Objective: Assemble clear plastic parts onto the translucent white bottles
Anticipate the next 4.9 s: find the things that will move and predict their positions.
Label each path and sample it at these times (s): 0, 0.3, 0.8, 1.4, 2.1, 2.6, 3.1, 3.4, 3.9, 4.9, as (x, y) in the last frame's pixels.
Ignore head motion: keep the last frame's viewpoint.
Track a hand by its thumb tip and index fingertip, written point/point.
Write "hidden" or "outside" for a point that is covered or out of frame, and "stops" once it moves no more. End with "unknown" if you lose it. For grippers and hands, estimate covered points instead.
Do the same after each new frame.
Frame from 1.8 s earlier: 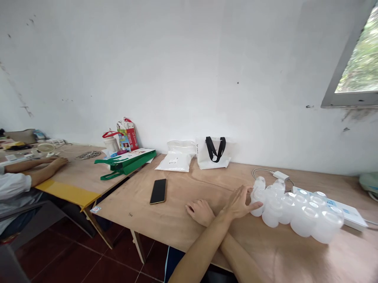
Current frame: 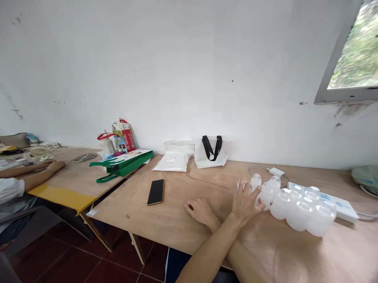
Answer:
translucent white baby bottle: (242, 191) (236, 187) (236, 187) (233, 185) (217, 178) (199, 173) (196, 172) stops
translucent white baby bottle: (256, 198) (248, 192) (249, 191) (246, 190) (230, 182) (211, 178) (207, 176) (206, 177) (205, 178) (204, 181)
left hand: (261, 201)/(261, 189) (254, 196)/(253, 183) (255, 197)/(253, 182) (252, 197)/(250, 179) (232, 185)/(231, 172) (213, 180)/(212, 168) (210, 178)/(207, 167) (208, 178)/(207, 166) (209, 179)/(206, 167) (206, 180)/(203, 170)
right hand: (187, 206)/(189, 211) (187, 206)/(189, 211) (187, 206)/(189, 212) (187, 206)/(189, 212) (187, 209)/(189, 214) (211, 212)/(215, 220) (218, 197)/(220, 204) stops

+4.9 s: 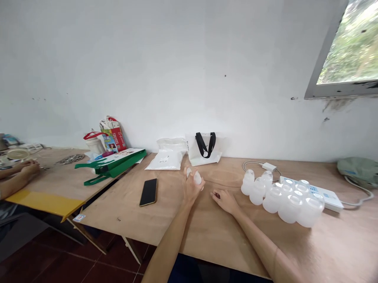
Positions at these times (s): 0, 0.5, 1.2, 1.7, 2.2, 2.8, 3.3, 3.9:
translucent white baby bottle: (189, 174) (189, 177) (199, 180) (201, 180) (206, 182) (204, 181) (202, 185) (207, 180)
translucent white baby bottle: (198, 179) (200, 186) (208, 192) (210, 195) (214, 195) (214, 183) (228, 175) (222, 182)
clear plastic bottle cap: hidden hidden hidden hidden hidden hidden (199, 175) (209, 172)
left hand: (200, 178)/(196, 168) (199, 179)/(190, 168) (212, 190)/(206, 175) (215, 194)/(211, 177) (219, 194)/(218, 180) (210, 185)/(210, 173) (206, 182)/(198, 171) (212, 188)/(206, 181)
right hand: (212, 194)/(214, 201) (213, 194)/(215, 200) (216, 193)/(212, 191) (216, 194)/(211, 192) (226, 190)/(220, 186) (223, 188)/(220, 187) (223, 188)/(216, 178) (220, 194)/(211, 188)

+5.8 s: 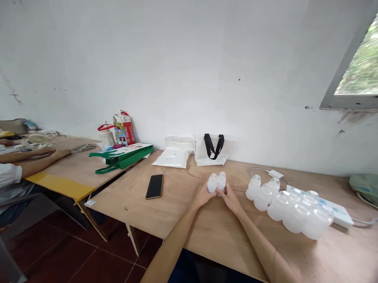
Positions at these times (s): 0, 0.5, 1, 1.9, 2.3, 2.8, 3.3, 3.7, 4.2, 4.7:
translucent white baby bottle: (221, 182) (222, 181) (225, 183) (231, 186) (219, 185) (221, 186) (230, 181) (237, 181) stops

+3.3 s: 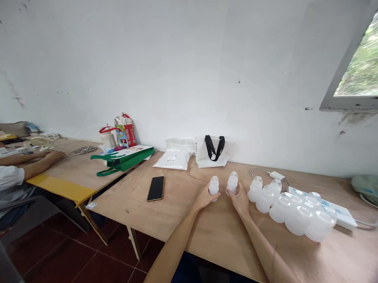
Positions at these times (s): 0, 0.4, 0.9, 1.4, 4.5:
clear plastic bottle cap: (214, 180) (214, 180) (214, 180) (214, 179) (220, 187)
left hand: (219, 196)/(217, 187) (219, 195)/(217, 188) (219, 195)/(217, 188) (218, 194)/(216, 186) (209, 194)/(212, 190)
right hand: (228, 188)/(234, 183) (234, 189)/(244, 183) (223, 195)/(218, 193) (226, 192)/(223, 185) (211, 188)/(215, 187)

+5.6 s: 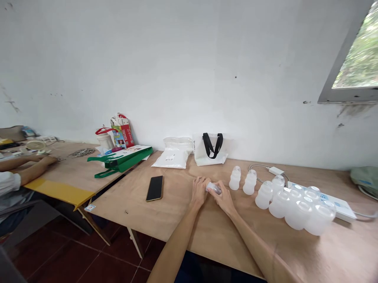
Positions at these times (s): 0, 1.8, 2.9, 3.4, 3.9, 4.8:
translucent white baby bottle: (210, 187) (201, 182) (215, 190) (216, 190) (217, 190) (219, 190)
clear plastic bottle cap: (217, 189) (213, 184) (226, 185) stops
clear bottle nipple: hidden (195, 171) (206, 176) (210, 181) (211, 183) (212, 186)
left hand: (209, 186)/(211, 185) (206, 175)/(204, 175) (207, 175)/(212, 177) (213, 179)/(213, 182) (216, 184)/(211, 181) (214, 184)/(215, 184)
right hand: (210, 188)/(213, 190) (218, 189)/(216, 179) (210, 193)/(209, 188) (212, 192)/(213, 182) stops

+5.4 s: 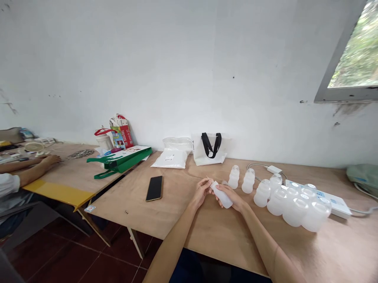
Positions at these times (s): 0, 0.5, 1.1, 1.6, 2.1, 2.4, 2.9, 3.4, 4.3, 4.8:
translucent white baby bottle: (223, 197) (220, 194) (216, 191) (214, 192) (215, 193) (213, 192) stops
clear bottle nipple: (211, 183) hidden hidden hidden hidden hidden hidden hidden hidden (202, 181)
left hand: (213, 181)/(213, 182) (199, 182)/(195, 183) (208, 187)/(210, 181) (202, 182)/(205, 181) (207, 187)/(211, 182) (204, 184)/(208, 182) (206, 186)/(211, 183) (202, 182)/(203, 192) (203, 183)/(206, 181) (203, 182)/(203, 177)
right hand: (216, 185)/(214, 192) (215, 185)/(214, 187) (210, 191)/(206, 184) (210, 191)/(209, 179) (209, 192)/(208, 180) (209, 192)/(208, 180) (210, 192)/(206, 185) (207, 196)/(205, 182) (208, 195)/(206, 181) (209, 194)/(211, 178)

